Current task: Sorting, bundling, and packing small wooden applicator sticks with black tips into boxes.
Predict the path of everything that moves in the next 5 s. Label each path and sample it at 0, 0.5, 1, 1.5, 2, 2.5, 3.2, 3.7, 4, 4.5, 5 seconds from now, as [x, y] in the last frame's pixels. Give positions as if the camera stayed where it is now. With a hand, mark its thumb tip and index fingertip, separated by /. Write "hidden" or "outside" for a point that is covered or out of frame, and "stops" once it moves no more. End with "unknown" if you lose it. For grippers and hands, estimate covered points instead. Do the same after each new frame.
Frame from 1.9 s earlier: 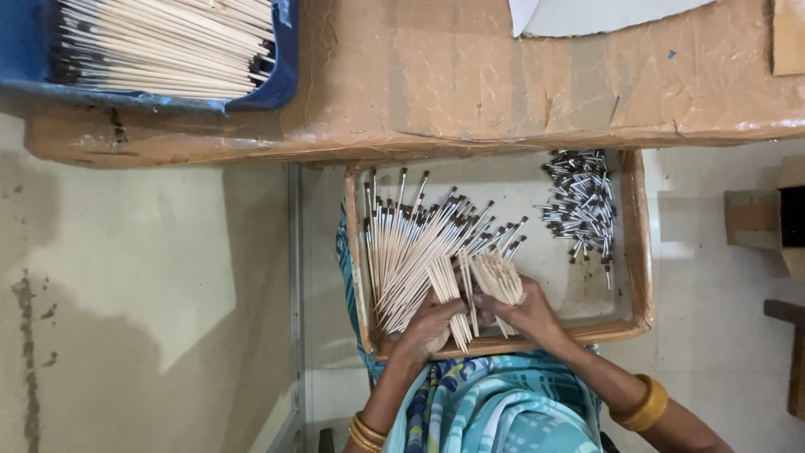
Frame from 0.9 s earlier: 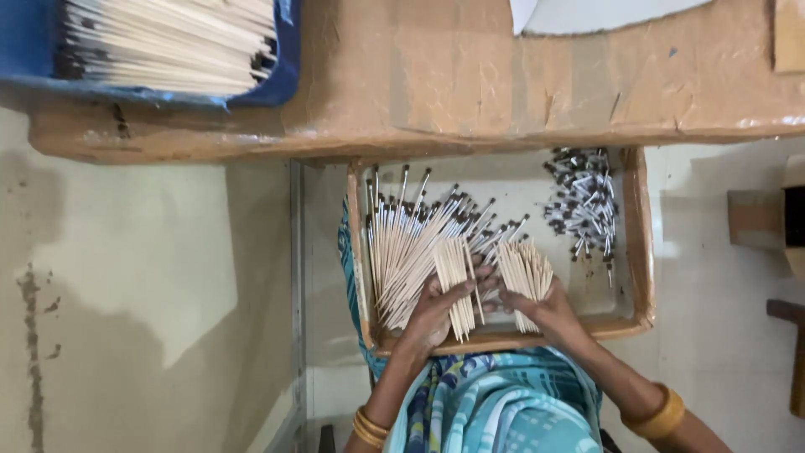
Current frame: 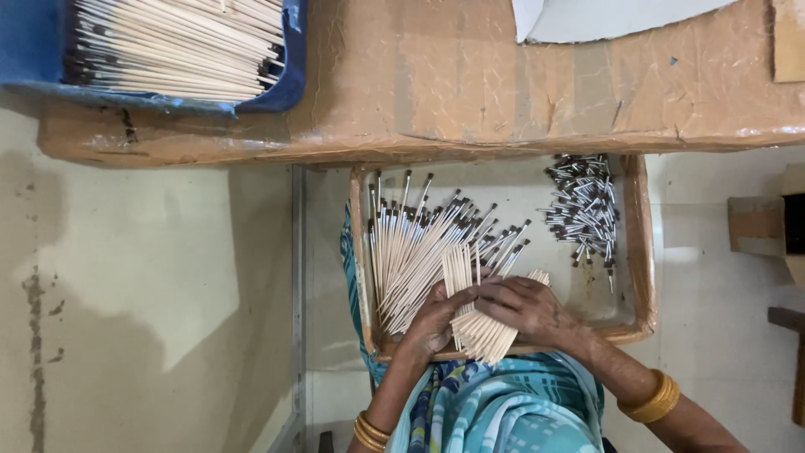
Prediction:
large bundle of plain wooden sticks: [496, 323] [498, 299] [493, 324] [491, 323] [520, 276] [504, 278] [509, 273] [507, 278] [505, 282] [505, 284] [513, 273]
small bundle of plain wooden sticks: [459, 283] [463, 292] [459, 285] [458, 282] [454, 295] [456, 296] [447, 300] [442, 296] [442, 282] [441, 279] [420, 261]
left hand: [475, 290]/[485, 271] [472, 290]/[485, 269] [473, 293]/[491, 272] [471, 299]/[488, 272] [471, 300]/[480, 269] [473, 301]/[473, 277] [465, 298]/[473, 273] [461, 289]/[470, 275] [468, 281]/[474, 276] [471, 278]/[476, 279] [449, 264]/[454, 262]
right hand: [494, 326]/[478, 300] [489, 312]/[489, 280] [496, 319]/[482, 304] [494, 317]/[478, 304] [496, 289]/[498, 276] [482, 287]/[484, 273] [488, 287]/[482, 264] [489, 294]/[483, 268] [486, 296]/[483, 267] [482, 299]/[482, 267] [488, 290]/[488, 262]

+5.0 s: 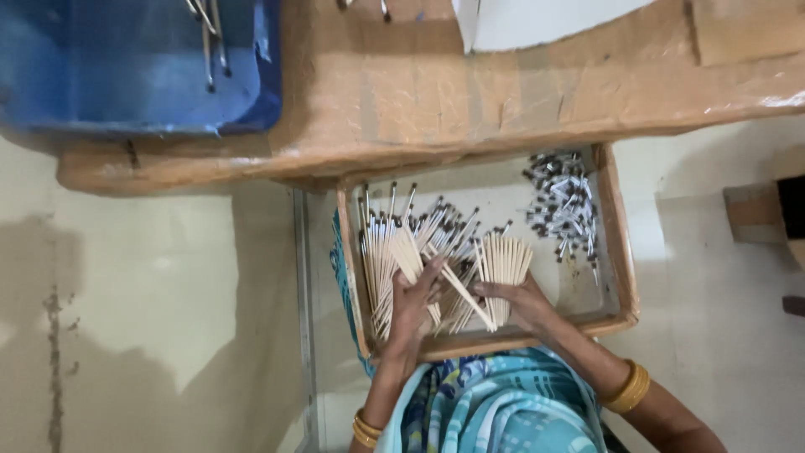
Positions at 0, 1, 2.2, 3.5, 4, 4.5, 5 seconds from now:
large bundle of plain wooden sticks: [503, 273] [530, 271] [502, 271] [505, 273] [487, 320] [496, 272] [482, 313]
small bundle of plain wooden sticks: [411, 267] [445, 287] [457, 289] [460, 290] [454, 280] [461, 293] [455, 275]
left hand: [438, 268]/[444, 266] [456, 289]/[464, 273] [468, 290]/[472, 276] [473, 294]/[481, 265] [468, 300]/[487, 263] [469, 295]/[480, 271] [470, 299]/[486, 258]
right hand: [480, 291]/[480, 265] [511, 287]/[511, 268] [482, 279]/[480, 265] [485, 287]/[486, 270] [485, 315]/[475, 298] [479, 285]/[477, 273] [478, 311]/[474, 280]

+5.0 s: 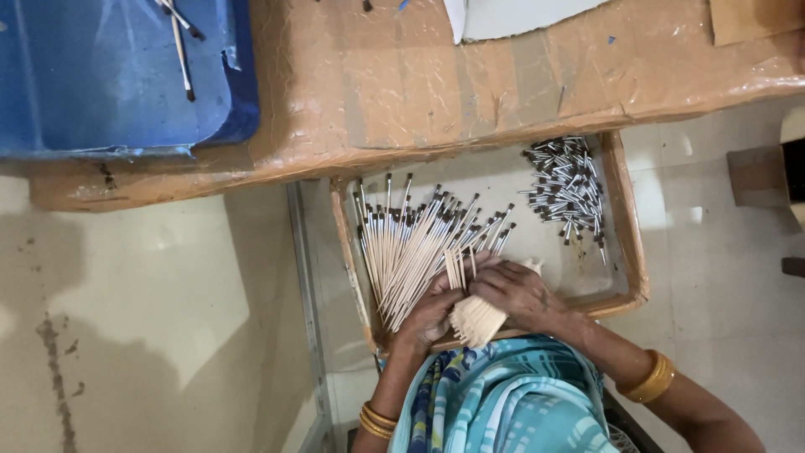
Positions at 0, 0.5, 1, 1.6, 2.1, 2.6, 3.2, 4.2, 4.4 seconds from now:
large bundle of plain wooden sticks: [485, 312] [489, 269] [529, 257] [504, 260] [533, 239] [545, 246] [495, 303] stops
small bundle of plain wooden sticks: [457, 274] [461, 294] [460, 291] [458, 286] hidden hidden hidden hidden hidden
left hand: [473, 299]/[488, 255] [475, 297]/[483, 267] [465, 292]/[484, 256] [465, 262]/[476, 240] [468, 317]/[462, 273] outside/[469, 357] [480, 301]/[483, 277] [473, 311]/[472, 298] [472, 312]/[472, 300]
right hand: [481, 310]/[476, 279] [472, 286]/[473, 274] [505, 269]/[509, 245] [488, 282]/[492, 258] [515, 260]/[508, 243] [521, 275]/[511, 250] [488, 318]/[485, 287] [497, 323]/[490, 296] [497, 324]/[491, 297]

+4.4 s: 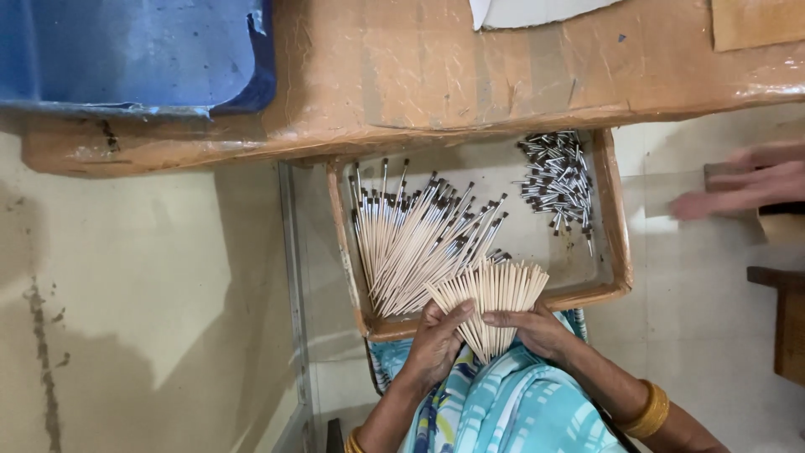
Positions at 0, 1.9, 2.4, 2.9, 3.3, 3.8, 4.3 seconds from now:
large bundle of plain wooden sticks: [488, 303] [488, 276] [485, 278] [494, 294] [493, 294] [549, 263] [486, 32]
right hand: [491, 320]/[484, 293] [490, 309]/[480, 285] [489, 312]/[475, 281] [496, 324]/[481, 286] [493, 324]/[482, 284] [536, 295]/[519, 259] [434, 87]/[438, 32]

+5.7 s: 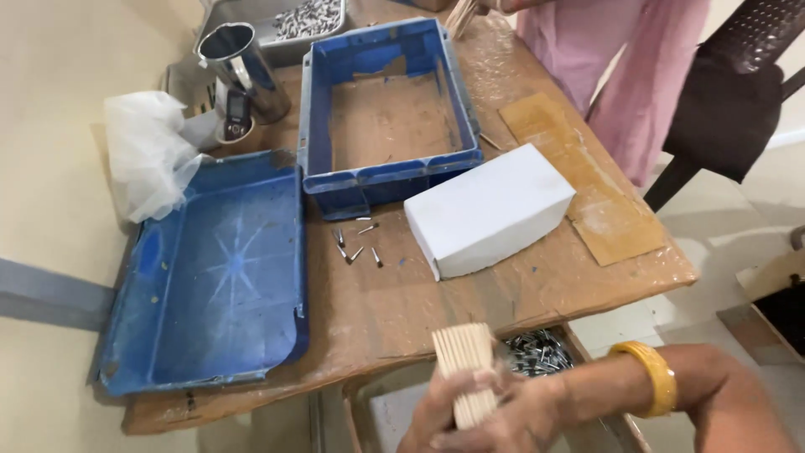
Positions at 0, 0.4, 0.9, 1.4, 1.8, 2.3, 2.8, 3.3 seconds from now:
large bundle of plain wooden sticks: [467, 372] [573, 275] [580, 267] [588, 254] [546, 192] [503, 193] [501, 198] [526, 177]
white cardboard box cover: [488, 210] [498, 212] [500, 206] [453, 160] [341, 134] [315, 149] [329, 155] [418, 154]
left hand: [471, 366]/[487, 339] [473, 264]/[424, 185] [464, 253]/[425, 198] [377, 227]/[383, 199] [310, 233]/[328, 203] [290, 237]/[307, 210] [295, 236]/[311, 212] [344, 222]/[351, 202]
right hand: [478, 393]/[447, 356] [543, 261]/[558, 262] [551, 258]/[565, 258] [580, 230]/[587, 234] [535, 173]/[547, 174] [485, 183]/[499, 184] [479, 191]/[492, 190] [525, 157]/[530, 161]

